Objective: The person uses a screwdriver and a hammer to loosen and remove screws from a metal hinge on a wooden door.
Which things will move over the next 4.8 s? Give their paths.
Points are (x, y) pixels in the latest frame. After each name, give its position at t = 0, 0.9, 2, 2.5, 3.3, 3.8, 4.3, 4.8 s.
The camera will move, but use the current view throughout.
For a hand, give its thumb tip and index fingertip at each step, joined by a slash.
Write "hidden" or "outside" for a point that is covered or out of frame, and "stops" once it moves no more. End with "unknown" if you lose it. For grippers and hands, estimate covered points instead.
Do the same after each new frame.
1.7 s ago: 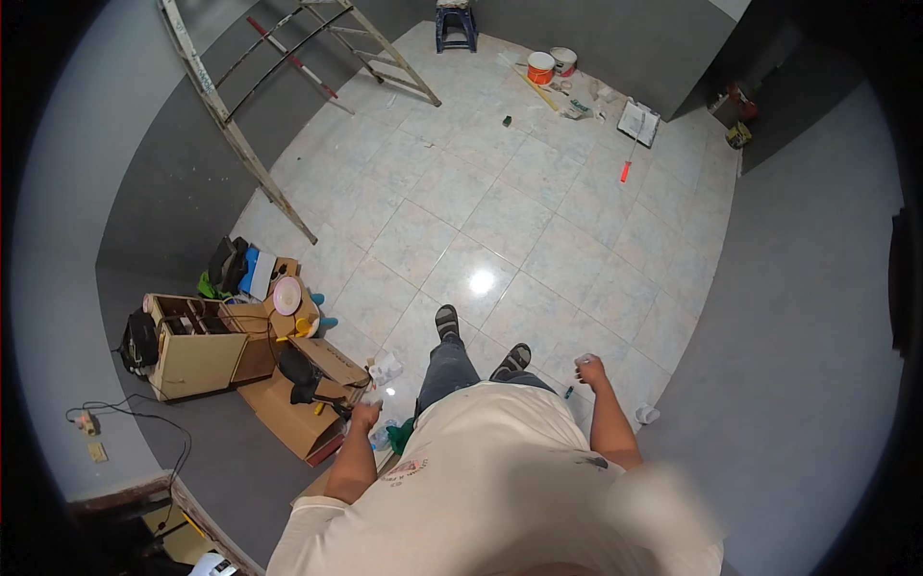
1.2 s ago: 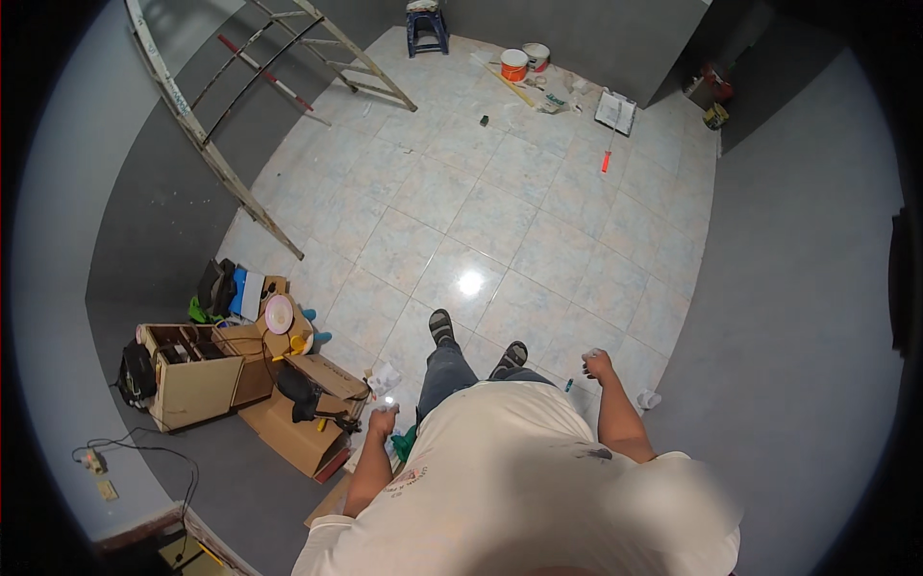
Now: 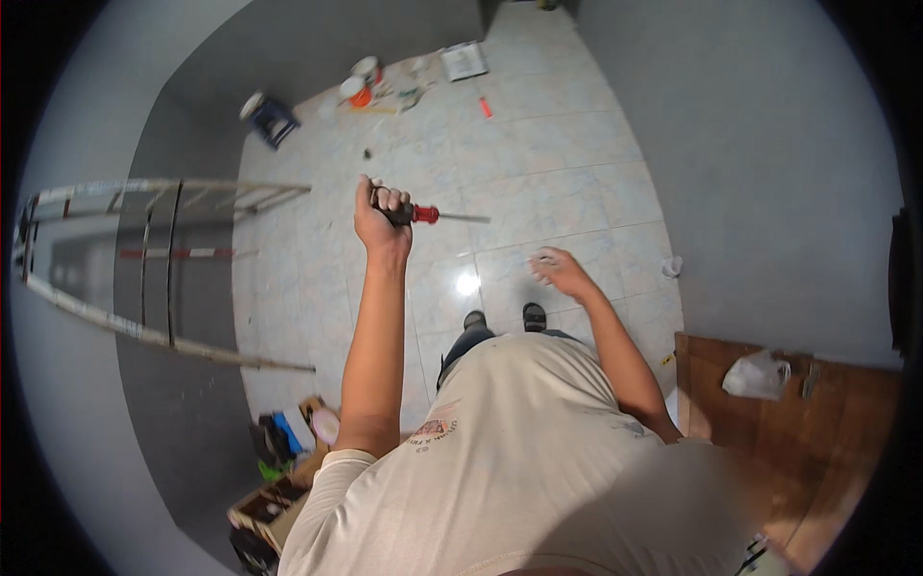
red and black handled screwdriver: (425, 215) (617, 441) (715, 549) hidden hidden hidden hidden hidden
left hand: (367, 174)/(378, 185) (639, 383)/(636, 384) (725, 546)/(720, 547) unknown
right hand: (531, 265)/(530, 263) (631, 433)/(625, 430) (714, 551)/(706, 548) unknown

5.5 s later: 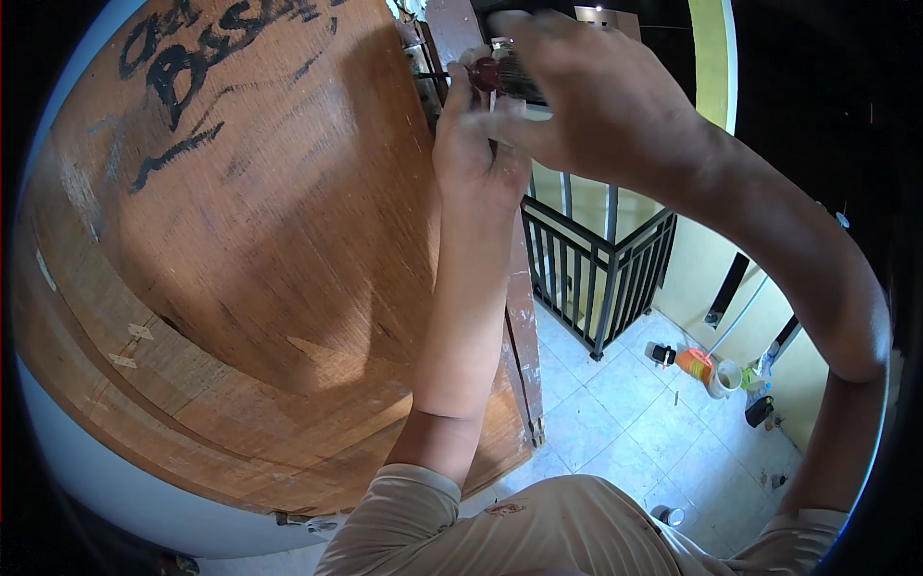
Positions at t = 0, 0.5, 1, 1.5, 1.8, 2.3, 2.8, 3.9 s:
left hand: (452, 70)/(490, 53) (447, 67)/(476, 43) (422, 77)/(435, 54) (431, 63)/(438, 46) (413, 64)/(427, 45) (426, 67)/(446, 40) (425, 66)/(438, 42) (438, 65)/(462, 48)
right hand: (521, 103)/(514, 65) (535, 72)/(531, 42) (508, 81)/(508, 58) (512, 69)/(524, 66) (494, 55)/(489, 37) (525, 66)/(518, 40) (528, 63)/(510, 28) (525, 87)/(489, 43)

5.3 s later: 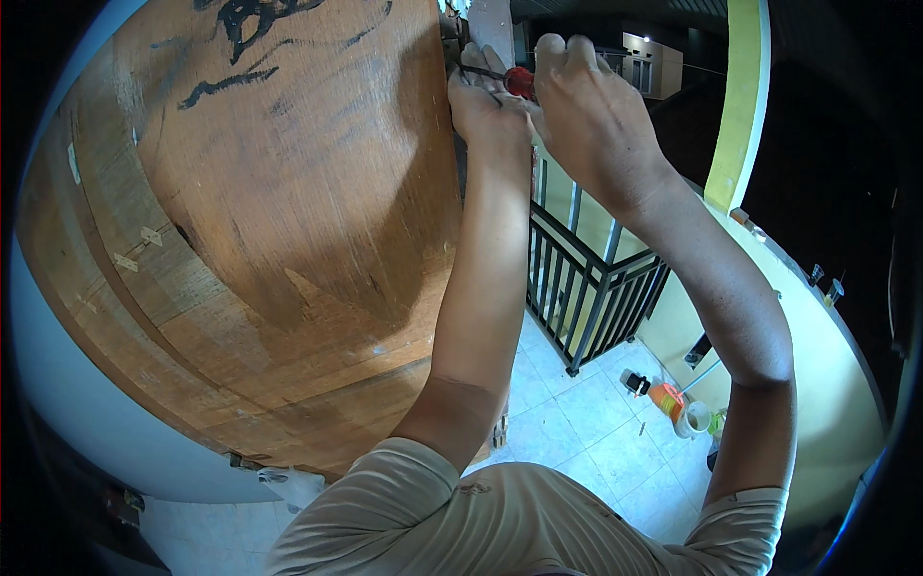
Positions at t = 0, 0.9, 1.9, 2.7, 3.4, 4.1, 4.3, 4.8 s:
red and black handled screwdriver: (518, 82) (501, 72) (499, 69) (495, 66) (500, 76) (505, 81) (508, 81) (492, 69)
right hand: (561, 90)/(561, 68) (539, 87)/(536, 67) (540, 99)/(541, 72) (510, 59)/(523, 32) (524, 81)/(516, 51) (540, 91)/(543, 80) (530, 99)/(543, 77) (529, 88)/(512, 64)

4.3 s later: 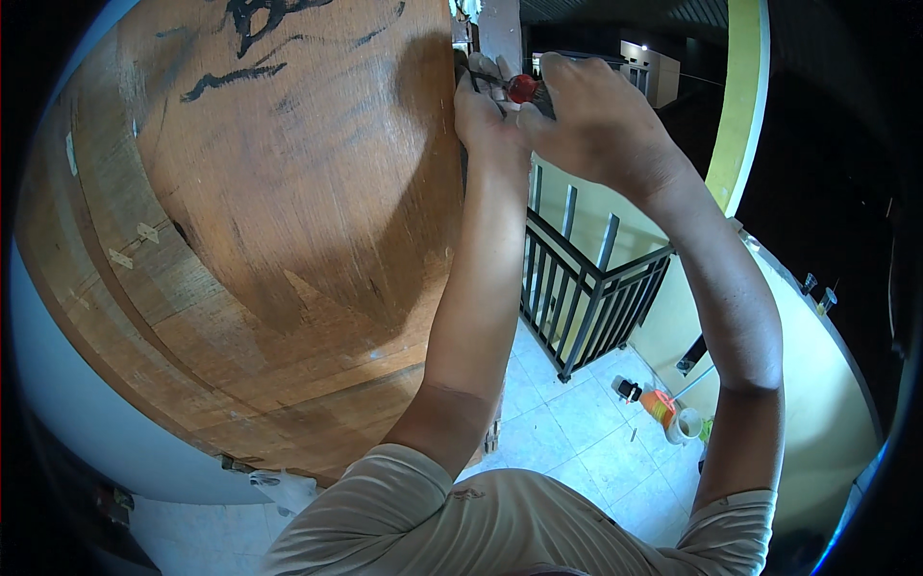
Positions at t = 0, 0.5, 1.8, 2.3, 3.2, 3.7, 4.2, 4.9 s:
red and black handled screwdriver: (521, 89) (505, 77) (495, 84) (581, 173) (577, 318) (518, 154) (518, 155) (513, 115)
left hand: (466, 66)/(476, 61) (471, 68)/(480, 56) (492, 71)/(514, 72) (501, 118)/(523, 113) (492, 404)/(501, 398) (488, 420)/(496, 413) stops
right hand: (541, 108)/(555, 88) (541, 98)/(526, 73) (535, 99)/(511, 68) (594, 200)/(601, 179) (582, 328)/(576, 331) (534, 163)/(527, 179) (526, 214)/(523, 168) (553, 118)/(590, 164)

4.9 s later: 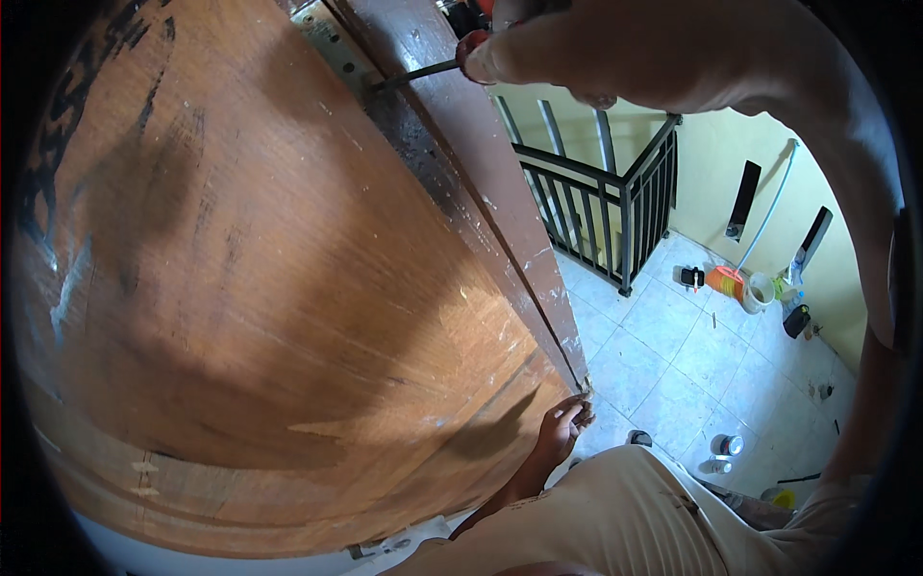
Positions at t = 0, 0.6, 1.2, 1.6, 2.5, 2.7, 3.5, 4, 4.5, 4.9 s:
red and black handled screwdriver: (473, 56) (482, 67) (439, 84) (435, 59) (457, 85) (432, 74) (424, 94) (434, 79) (472, 72) (478, 88)
left hand: (586, 406)/(594, 398) (642, 374)/(652, 369) (635, 378)/(643, 373) (652, 383)/(661, 375) (665, 362)/(674, 355) (647, 382)/(655, 374) (668, 352)/(678, 347) (617, 309)/(635, 311) (597, 361)/(610, 362) (597, 357)/(610, 357)
right hand: (555, 28)/(681, 103) (492, 86)/(538, 93) (531, 85)/(574, 95) (498, 81)/(515, 87) (522, 106)/(522, 100) (543, 97)/(563, 91) (557, 102)/(570, 91) (440, 125)/(538, 118) (485, 49)/(550, 131) (460, 88)/(564, 155)

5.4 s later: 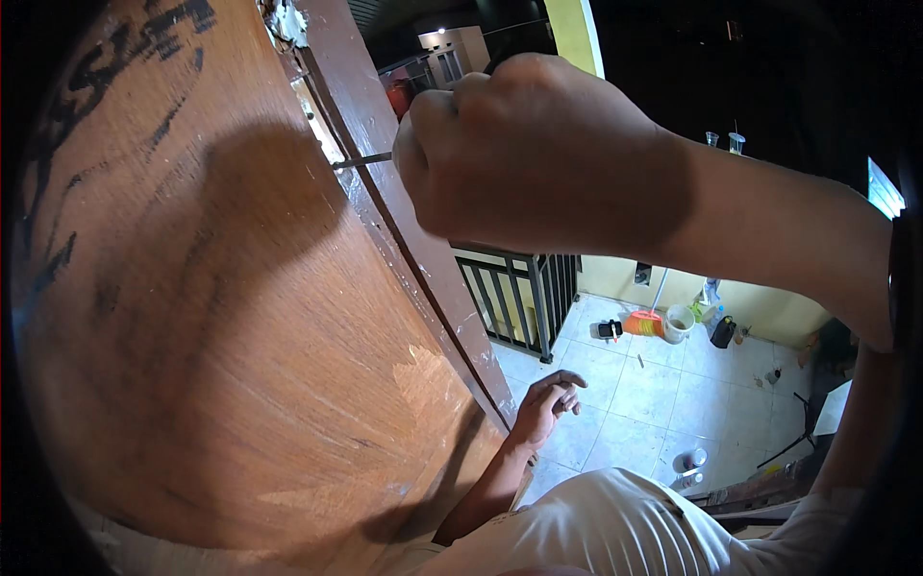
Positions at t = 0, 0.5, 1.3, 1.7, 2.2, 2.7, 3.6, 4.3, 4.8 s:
red and black handled screwdriver: (391, 157) (410, 146) (397, 153) (397, 159) (396, 166) (396, 175) (402, 163) (407, 154) (401, 138)
left hand: (562, 390)/(577, 387) (451, 267)/(501, 261) (371, 170)/(398, 137) (365, 174)/(385, 136) (332, 150)/(362, 127) (326, 144)/(349, 126) (336, 151)/(355, 147) (342, 149)/(362, 132) (324, 180)/(333, 139)
right hand: (450, 158)/(454, 140) (421, 188)/(437, 169) (419, 190)/(439, 165) (434, 157)/(443, 152) (401, 194)/(390, 182) (413, 177)/(402, 157) (438, 155)/(494, 141) (451, 152)/(446, 126) (420, 174)/(440, 155)

